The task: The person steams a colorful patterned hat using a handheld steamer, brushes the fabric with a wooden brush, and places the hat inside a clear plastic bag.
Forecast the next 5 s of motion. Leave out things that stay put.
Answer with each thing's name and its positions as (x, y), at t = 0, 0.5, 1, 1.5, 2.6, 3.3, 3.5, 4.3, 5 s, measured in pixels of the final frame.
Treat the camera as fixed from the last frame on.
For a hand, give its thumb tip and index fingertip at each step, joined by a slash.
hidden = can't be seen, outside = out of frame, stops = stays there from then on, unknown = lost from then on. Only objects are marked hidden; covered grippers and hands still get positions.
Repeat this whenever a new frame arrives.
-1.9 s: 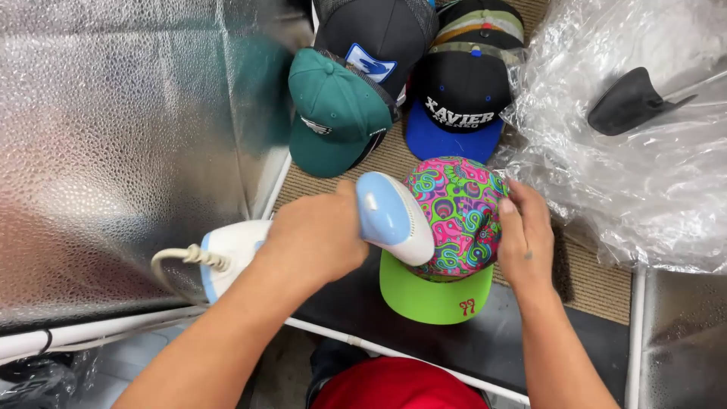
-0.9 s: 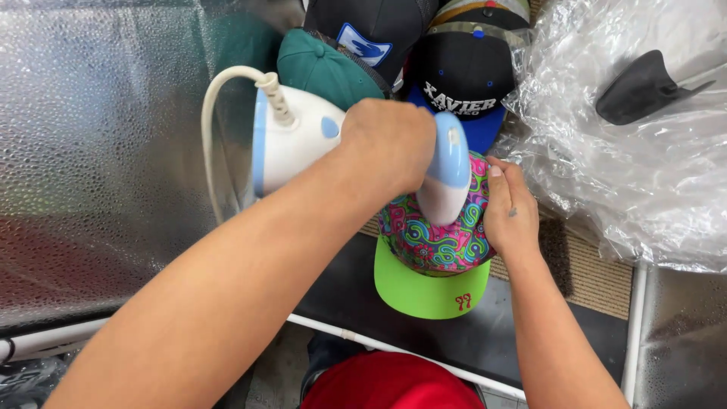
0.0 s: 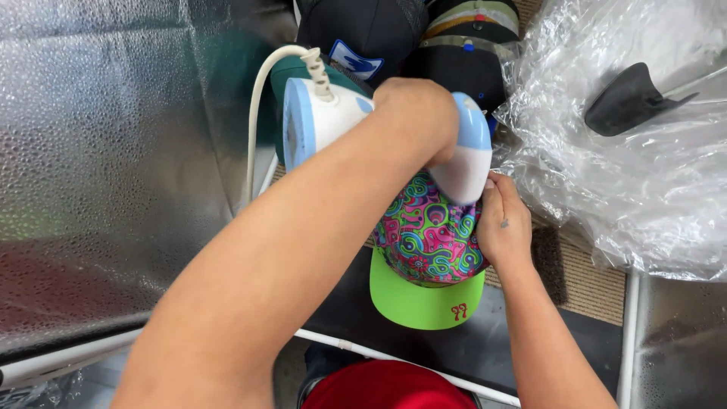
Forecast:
white and blue handheld steamer: (386, 136) (355, 202) (344, 249) (329, 271) (332, 258) (321, 276) (324, 228) (324, 190) (339, 152)
left hand: (421, 145)/(421, 142) (407, 202)/(405, 207) (390, 236)/(399, 244) (351, 268)/(326, 242) (355, 244)/(354, 234) (348, 266)/(345, 255) (352, 222)/(345, 207) (345, 190)/(337, 178) (385, 149)/(383, 148)
right hand: (493, 183)/(482, 174) (489, 181)/(480, 168) (488, 182)/(480, 170) (488, 180)/(482, 171) (473, 173)/(475, 175) (470, 174)/(471, 176) (469, 173)/(470, 175) (467, 174)/(464, 176) (485, 171)/(469, 169)

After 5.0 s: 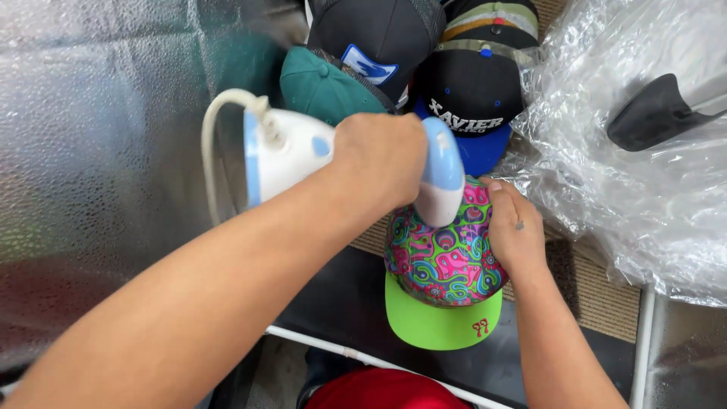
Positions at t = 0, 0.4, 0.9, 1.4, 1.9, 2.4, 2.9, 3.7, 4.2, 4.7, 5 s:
white and blue handheld steamer: (350, 161) (378, 160) (315, 276) (315, 295) (316, 311) (328, 277) (329, 237) (408, 177) (308, 281) (351, 285) (338, 270)
colorful patterned cap with lime brim: (445, 261) (445, 265) (455, 259) (452, 260) (452, 256) (446, 258) (448, 261) (450, 269) (453, 266) (454, 254) (442, 221)
left hand: (397, 159)/(395, 158) (420, 146)/(422, 150) (359, 258)/(362, 249) (363, 272)/(366, 274) (347, 306)/(339, 284) (355, 264)/(346, 256) (359, 227)/(354, 215) (457, 174)/(458, 172) (348, 266)/(352, 254) (366, 295)/(339, 259) (361, 282)/(332, 253)
right hand: (499, 183)/(483, 179) (505, 182)/(485, 185) (498, 179)/(482, 180) (495, 182)/(483, 189) (495, 182)/(483, 187) (492, 181)/(485, 192) (489, 182)/(480, 192) (528, 195)/(503, 192) (515, 187)/(497, 188) (512, 232)/(521, 217) (494, 218)/(506, 208)

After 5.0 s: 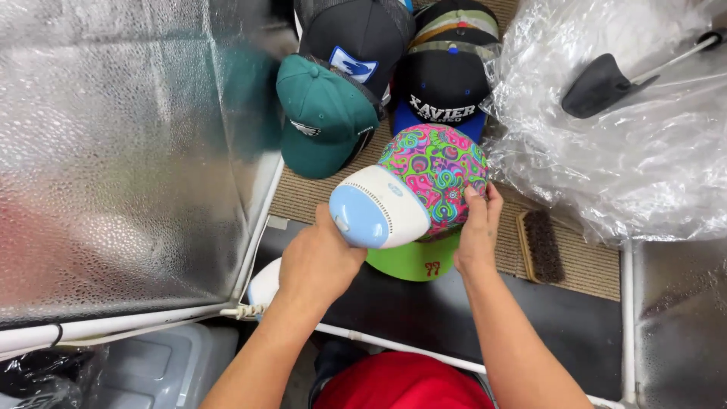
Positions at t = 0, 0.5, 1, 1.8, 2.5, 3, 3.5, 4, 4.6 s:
white and blue handheld steamer: (338, 239) (341, 253) (348, 261) (377, 279) (385, 305) (353, 271) (355, 257) (350, 235) (409, 238)
colorful patterned cap with lime brim: (429, 199) (425, 199) (422, 199) (427, 202) (425, 202) (425, 201) (427, 201) (425, 201) (425, 183)
left hand: (359, 245)/(332, 225) (377, 242)/(372, 228) (377, 260)/(365, 242) (378, 240)/(375, 249) (397, 269)/(390, 278) (370, 235)/(361, 244) (376, 264)/(340, 252) (392, 214)/(388, 209) (451, 229)/(452, 219)
right hand: (474, 188)/(485, 183) (437, 130)/(430, 123) (443, 132)/(432, 123) (448, 132)/(438, 126) (447, 131)/(437, 125) (447, 131)/(437, 125) (448, 133)/(437, 125) (448, 124)/(437, 120) (469, 106)/(442, 120)

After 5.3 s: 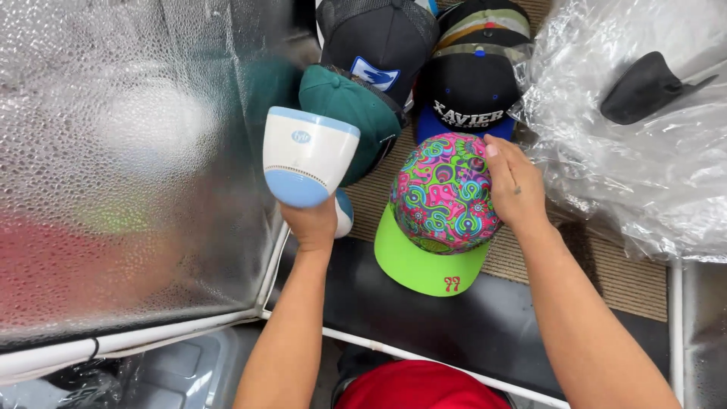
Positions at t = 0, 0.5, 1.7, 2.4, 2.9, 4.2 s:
colorful patterned cap with lime brim: (441, 212) (442, 213) (446, 233) (442, 238) (443, 236) (445, 232)
wooden brush: (579, 252) (579, 252) (579, 252) (552, 279) (560, 220) (472, 140)
left hand: (340, 188)/(293, 170) (328, 196)/(292, 189) (398, 263)/(400, 263) (394, 264)/(394, 261) (402, 271)/(392, 260) (455, 265)/(434, 241)
right hand: (492, 147)/(485, 138) (494, 153)/(488, 139) (508, 206)/(512, 185) (564, 286)/(576, 244) (586, 260)/(563, 225) (474, 172)/(484, 144)

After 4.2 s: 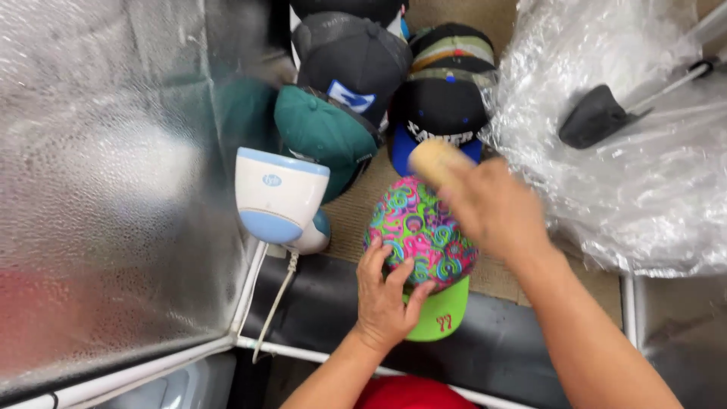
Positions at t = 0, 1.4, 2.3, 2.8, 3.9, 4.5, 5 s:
wooden brush: (446, 173) (474, 202) (471, 188) (495, 236) (477, 264) (471, 197) (430, 214)
left hand: (431, 284)/(411, 262) (420, 283)/(399, 265) (426, 276)/(403, 252) (413, 251)/(389, 241) (391, 224)/(384, 199) stops
right hand: (447, 194)/(455, 167) (487, 203)/(485, 193) (465, 209)/(476, 182) (501, 241)/(506, 217) (480, 267)/(485, 258) (484, 208)/(484, 196) (440, 232)/(445, 218)

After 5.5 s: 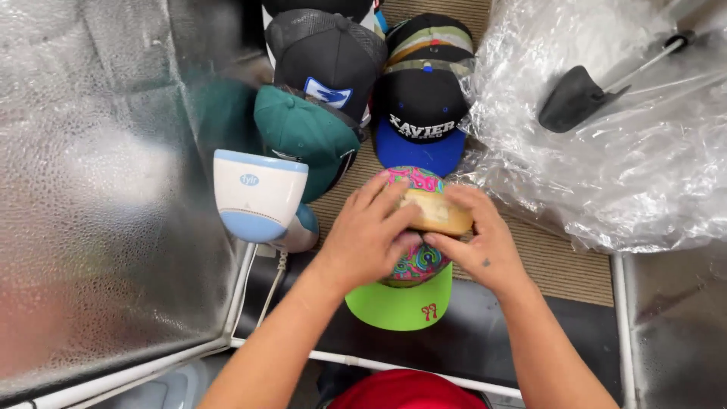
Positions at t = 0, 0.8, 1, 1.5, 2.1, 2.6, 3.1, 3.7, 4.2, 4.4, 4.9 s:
colorful patterned cap with lime brim: (404, 250) (414, 261) (413, 258) (414, 258) (421, 249) (419, 251) (416, 256) (417, 258) (412, 252) (414, 253) (413, 243)
wooden brush: (429, 212) (455, 199) (389, 175) (348, 205) (374, 195) (343, 239) (462, 212) (424, 245) (425, 149) (427, 204) (481, 223)
left hand: (422, 239)/(420, 210) (445, 211)/(453, 195) (383, 175)/(385, 182) (346, 219)/(341, 214) (378, 222)/(369, 208) (348, 253)/(340, 251) (451, 229)/(459, 219) (430, 266)/(435, 238) (376, 244)/(360, 213) (374, 203)/(376, 184) (389, 183)/(380, 172)
right hand: (427, 239)/(447, 194) (449, 254)/(470, 227) (448, 255)/(473, 228) (453, 254)/(476, 230) (454, 244)/(480, 220) (455, 244)/(480, 219) (454, 246)/(476, 224) (431, 276)/(429, 234) (427, 170)/(437, 151) (439, 240)/(445, 209) (488, 239)/(501, 212)

